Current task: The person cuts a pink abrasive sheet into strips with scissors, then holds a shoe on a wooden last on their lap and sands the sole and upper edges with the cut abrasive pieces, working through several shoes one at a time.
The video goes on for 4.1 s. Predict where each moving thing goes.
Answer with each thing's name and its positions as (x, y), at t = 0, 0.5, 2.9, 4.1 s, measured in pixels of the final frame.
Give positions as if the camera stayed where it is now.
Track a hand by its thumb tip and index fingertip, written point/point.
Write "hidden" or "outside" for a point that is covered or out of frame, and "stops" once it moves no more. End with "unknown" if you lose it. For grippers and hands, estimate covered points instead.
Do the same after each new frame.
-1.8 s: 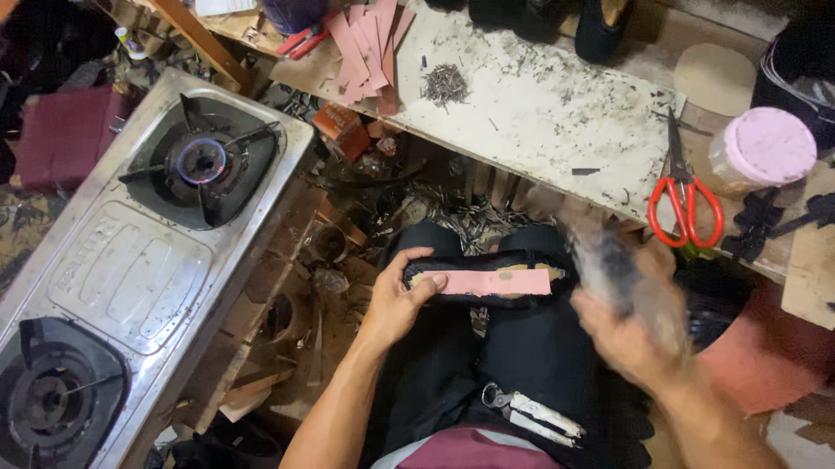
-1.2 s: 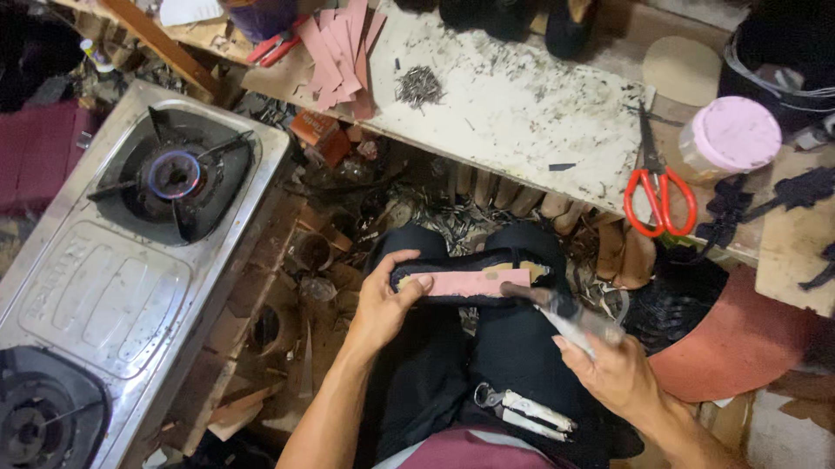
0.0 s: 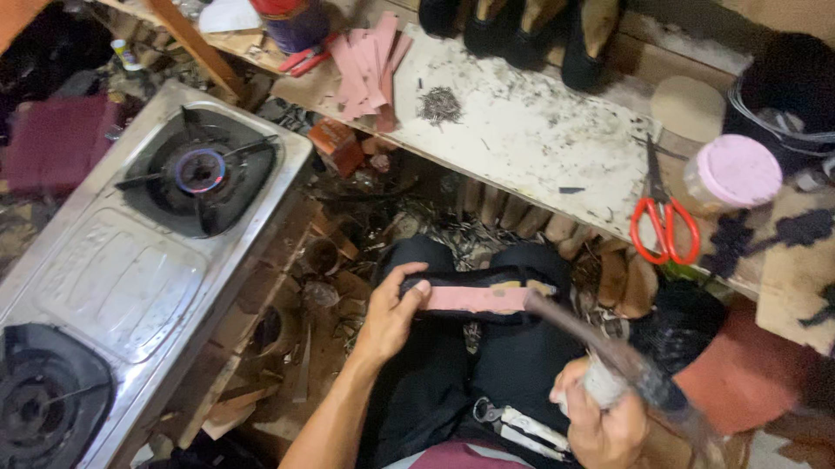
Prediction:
black shoe on last with pink strip on sole: (478, 297) (485, 358) hidden hidden
hammer with white wrapped handle: (608, 367) (590, 244) (617, 198) (617, 198)
wooden shoe last: hidden hidden outside (193, 84)
left hand: (424, 286)/(425, 269) (431, 381)/(436, 331) outside (171, 127)/(153, 121)
right hand: (553, 360)/(558, 353) (586, 272)/(603, 239) unknown

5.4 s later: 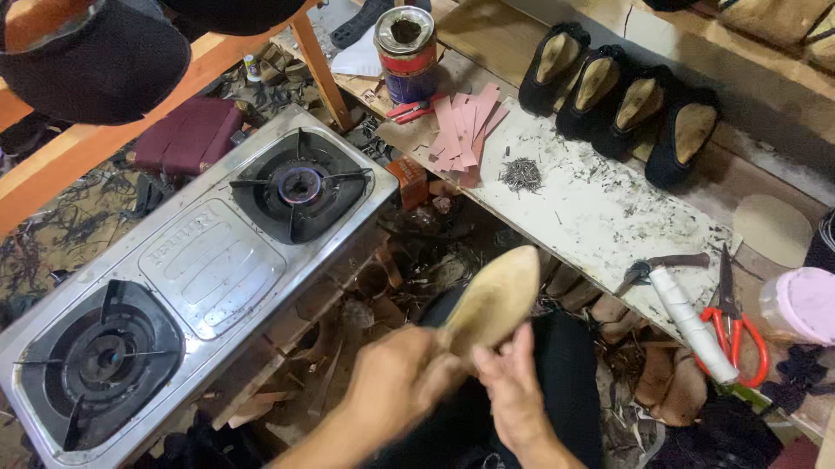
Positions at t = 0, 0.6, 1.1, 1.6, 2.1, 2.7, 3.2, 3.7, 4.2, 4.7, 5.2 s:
wooden shoe last: (489, 306) (490, 358) (505, 383) (516, 394) stops
black shoe upper: (94, 63) (94, 63) (94, 63) (84, 90) (322, 185) (112, 182) (113, 140) (114, 83) hidden hidden hidden
black shoe upper: (241, 13) (241, 13) (241, 13) (241, 13) hidden hidden hidden (313, 32) (470, 375) (468, 387) (498, 409)
left hand: (444, 370)/(436, 343) (473, 399)/(469, 365) (350, 272)/(347, 242) (94, 196)/(53, 192) (308, 353)/(300, 344) (121, 296)/(94, 303) unknown
right hand: (478, 355)/(508, 308) (511, 414)/(502, 342) (546, 418)/(546, 367) (538, 450)/(533, 433) (515, 458)/(515, 442) (509, 468)/(507, 450) outside/(493, 456) outside/(494, 465) outside/(516, 466) outside outside

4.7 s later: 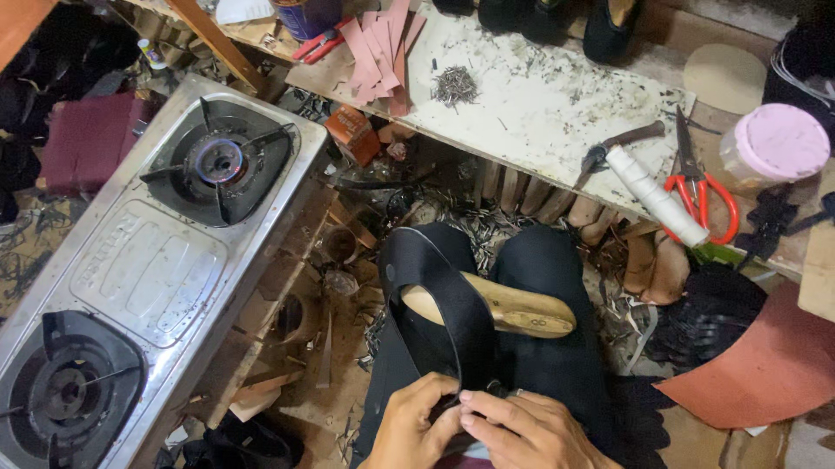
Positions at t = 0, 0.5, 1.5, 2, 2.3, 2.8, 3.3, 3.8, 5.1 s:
wooden shoe last: (496, 309) (496, 309) (498, 307) (498, 306) (496, 310) (495, 312) (495, 311) (497, 310) (497, 362)
black shoe upper: (444, 310) (476, 325) (469, 304) (474, 304) (473, 310) (475, 311) (475, 308) (474, 305) (484, 339)
left hand: (465, 409)/(459, 391) (371, 324)/(369, 298) (402, 303)/(402, 302) (403, 292)/(400, 294) (395, 291)/(390, 297) (398, 288)/(393, 296) (398, 288)/(397, 290) (389, 288)/(383, 295) (379, 329)/(377, 333)
right hand: (486, 432)/(475, 415) (547, 383)/(546, 364) (563, 345)/(571, 314) (565, 341)/(575, 294) (561, 346)/(567, 311) (564, 351)/(567, 317) (559, 342)/(573, 314) (566, 341)/(577, 313) (595, 386)/(588, 359)

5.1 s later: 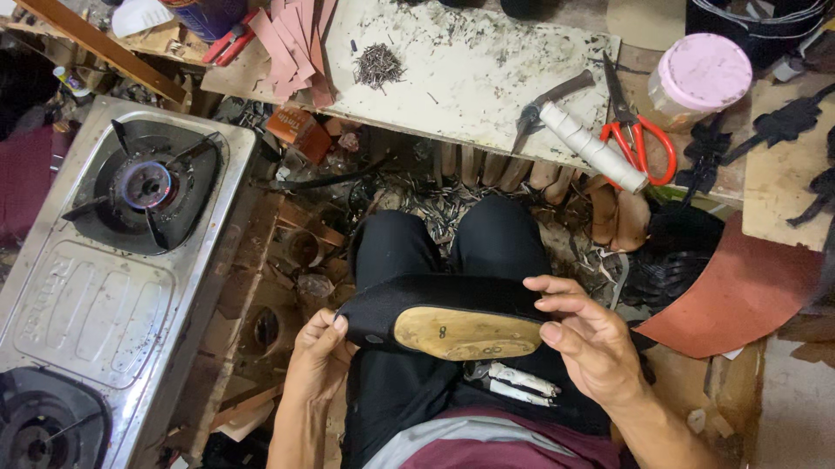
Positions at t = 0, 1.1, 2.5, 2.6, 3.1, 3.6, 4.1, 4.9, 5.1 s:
pincers with white wrapped handles: (514, 382) (514, 382) (514, 382) (514, 382) (514, 365) (607, 347) (510, 328) (489, 310) (500, 311)
wooden shoe last: (457, 330) (489, 285) (455, 347) (447, 345) (427, 320) (443, 323) (462, 355) (452, 346) (459, 345)
black shoe upper: (441, 310) (455, 285) (453, 330) (447, 331) (426, 312) (445, 316) (463, 337) stops
left hand: (341, 319)/(339, 323) (369, 300)/(367, 305) (442, 316)/(445, 282) (433, 310)/(435, 282) (405, 271)/(411, 258) (434, 277)/(436, 251) (453, 313)/(463, 280) (450, 309)/(461, 263) (455, 314)/(471, 266)
right hand: (550, 335)/(540, 310) (588, 278)/(569, 256) (458, 324)/(455, 301) (459, 322)/(457, 294) (513, 389)/(508, 348) (579, 370)/(559, 311) (518, 343)/(493, 337) (488, 327)/(496, 328) (501, 331)/(514, 338)

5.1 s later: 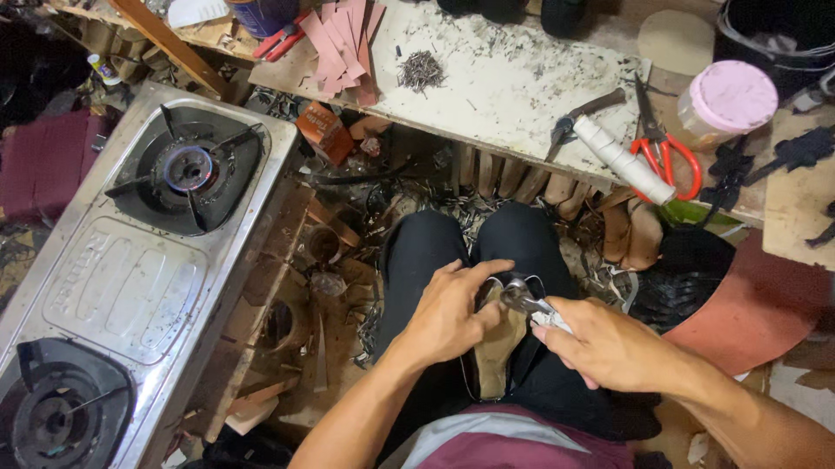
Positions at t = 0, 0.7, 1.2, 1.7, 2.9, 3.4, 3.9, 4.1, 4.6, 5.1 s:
pincers with white wrapped handles: (538, 310) (534, 343) (569, 331) (553, 417) (582, 423) stops
wooden shoe last: (494, 341) (482, 347) (482, 340) (465, 331) (490, 288) (471, 316) (454, 348) (485, 385) (502, 397) (504, 401)
black shoe upper: (497, 331) (485, 336) (486, 333) (464, 325) (464, 295) (466, 328) (443, 332) (475, 340) (496, 353) (499, 355)
left hand: (493, 311)/(508, 266) (474, 292)/(481, 275) (467, 317)/(478, 264) (448, 297)/(447, 253) (386, 290)/(435, 260) (411, 287)/(450, 283) (403, 306)/(437, 296) (444, 355)/(467, 321) (451, 357)/(452, 351) (458, 356)/(487, 335)
right hand: (536, 330)/(547, 338) (522, 345)/(530, 356) (564, 358)/(552, 340) (560, 421)/(571, 416) (528, 344)/(550, 290) (517, 392)/(538, 343) (527, 447)/(533, 348) (532, 352)/(524, 316) (553, 350)/(550, 342) (548, 346)/(545, 342)

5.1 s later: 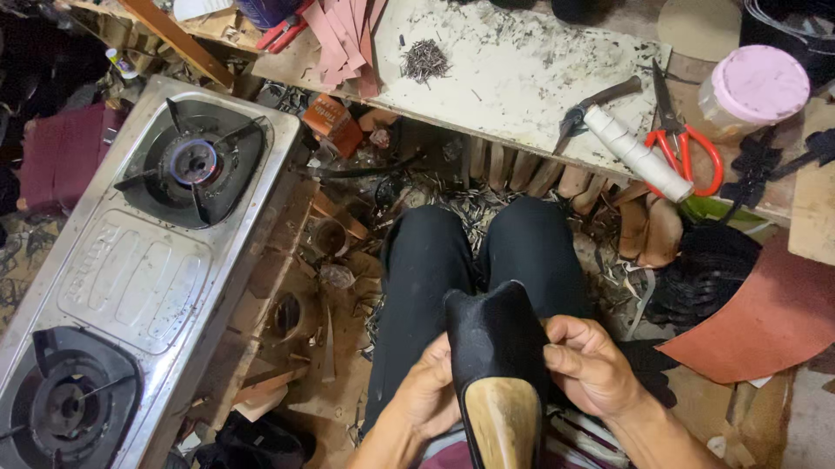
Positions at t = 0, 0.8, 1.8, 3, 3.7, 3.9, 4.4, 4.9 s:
pincers with white wrapped handles: (584, 436) (584, 436) (565, 422) (567, 313) (567, 293) (568, 294) (607, 306) (567, 317)
wooden shoe last: (501, 406) (501, 368) (496, 278) (494, 299) (498, 293) (501, 292) (499, 296) (497, 303)
black shoe upper: (497, 358) (500, 322) (501, 277) (495, 296) (500, 292) (502, 290) (499, 294) (500, 301)
left hand: (453, 358)/(485, 337) (492, 310)/(489, 297) (533, 311)/(516, 280) (531, 320)/(522, 295) (534, 322)/(526, 293) (535, 320)/(526, 290) (530, 322)/(522, 289) (537, 327)/(530, 300)
right hand: (551, 350)/(548, 346) (541, 364)/(546, 346) (580, 444)/(556, 399) (566, 316)/(560, 321) (569, 317)/(576, 310) (569, 313)/(577, 308) (577, 298)/(574, 319) (564, 317)/(567, 327)

